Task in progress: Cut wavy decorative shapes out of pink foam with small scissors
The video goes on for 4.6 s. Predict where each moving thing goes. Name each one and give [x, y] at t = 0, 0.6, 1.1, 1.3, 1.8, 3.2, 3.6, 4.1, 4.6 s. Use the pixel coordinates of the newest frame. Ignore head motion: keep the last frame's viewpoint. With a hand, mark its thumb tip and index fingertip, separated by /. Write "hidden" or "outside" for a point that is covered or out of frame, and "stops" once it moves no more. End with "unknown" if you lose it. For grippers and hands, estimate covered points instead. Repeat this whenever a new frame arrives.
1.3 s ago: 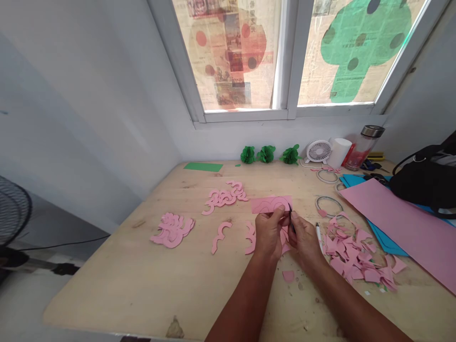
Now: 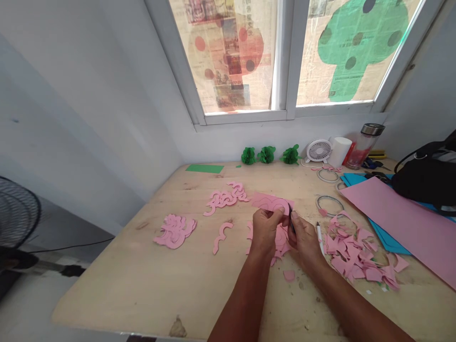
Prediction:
left hand: [285, 208]/[286, 221] [286, 209]/[283, 222] [282, 208]/[280, 214] [283, 207]/[281, 213] [288, 209]/[285, 215] [285, 209]/[283, 215] [283, 208]/[281, 214] stops

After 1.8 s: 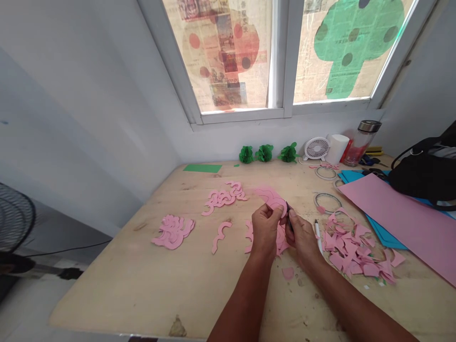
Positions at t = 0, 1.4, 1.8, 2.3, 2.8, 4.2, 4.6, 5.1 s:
left hand: [286, 207]/[283, 214] [283, 207]/[280, 213] [281, 207]/[279, 213] [279, 207]/[275, 216] [281, 207]/[276, 215] [281, 207]/[277, 215] [279, 208]/[275, 214] [278, 209]/[273, 216]

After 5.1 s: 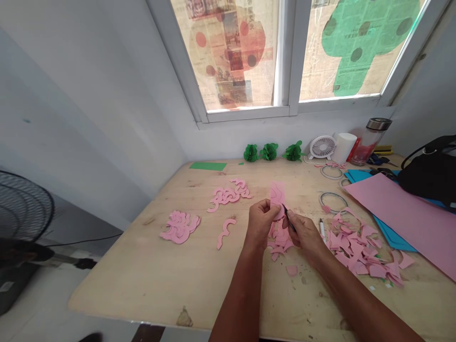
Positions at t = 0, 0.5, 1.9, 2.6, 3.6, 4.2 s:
small black scissors: [288, 217] [288, 216] [288, 218] [287, 218] [294, 216] [299, 216]
pink foam strip with traced wavy lines: [278, 200] [279, 201] [280, 203] [279, 205] [285, 205] [289, 208]
left hand: [283, 207]/[277, 214] [281, 205]/[277, 210] [282, 206]/[277, 211] [280, 207]/[277, 211] [287, 207]/[282, 215] [294, 212]/[287, 223]
right hand: [288, 211]/[286, 228] [288, 211]/[285, 228] [288, 211]/[285, 228] [286, 213]/[284, 230] [292, 209]/[297, 228] [297, 207]/[298, 223]

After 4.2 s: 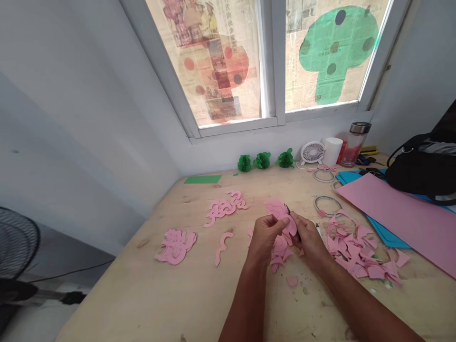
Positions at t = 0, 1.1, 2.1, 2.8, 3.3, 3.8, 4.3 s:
left hand: [288, 219]/[283, 231] [280, 215]/[277, 222] [287, 215]/[281, 224] stops
right hand: [291, 214]/[293, 230] [288, 216]/[290, 232] [290, 216]/[297, 238] stops

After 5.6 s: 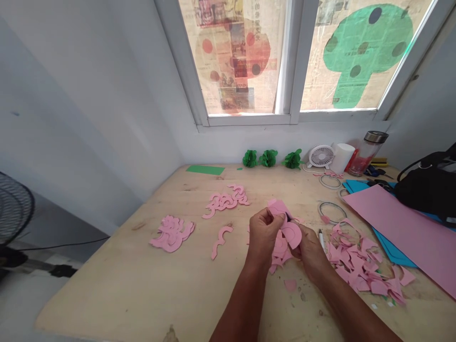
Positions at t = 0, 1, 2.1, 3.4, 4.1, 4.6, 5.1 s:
pink foam strip with traced wavy lines: [284, 221] [280, 226] [280, 228] stops
left hand: [288, 215]/[286, 219] [282, 214]/[278, 221] [284, 216]/[280, 223] [281, 215]/[276, 222] stops
right hand: [290, 223]/[294, 240] [288, 223]/[294, 245] [290, 223]/[294, 244] [287, 223]/[288, 241] stops

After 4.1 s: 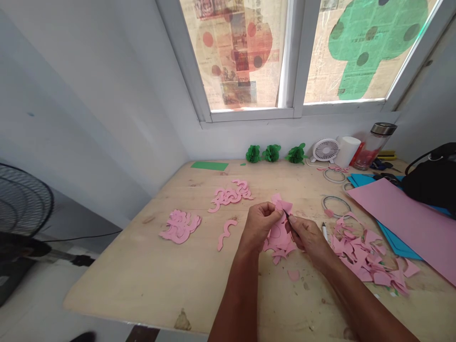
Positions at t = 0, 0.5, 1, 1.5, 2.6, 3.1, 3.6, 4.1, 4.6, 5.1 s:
small black scissors: [289, 222] [289, 221] [289, 219] [290, 219] [298, 217] [297, 215] stops
pink foam strip with traced wavy lines: [280, 222] [281, 222] [281, 222] [283, 223] [290, 222] stops
left hand: [286, 211]/[280, 217] [283, 209]/[278, 218] [284, 209]/[279, 218] [282, 207]/[280, 213] [288, 209]/[287, 215] stops

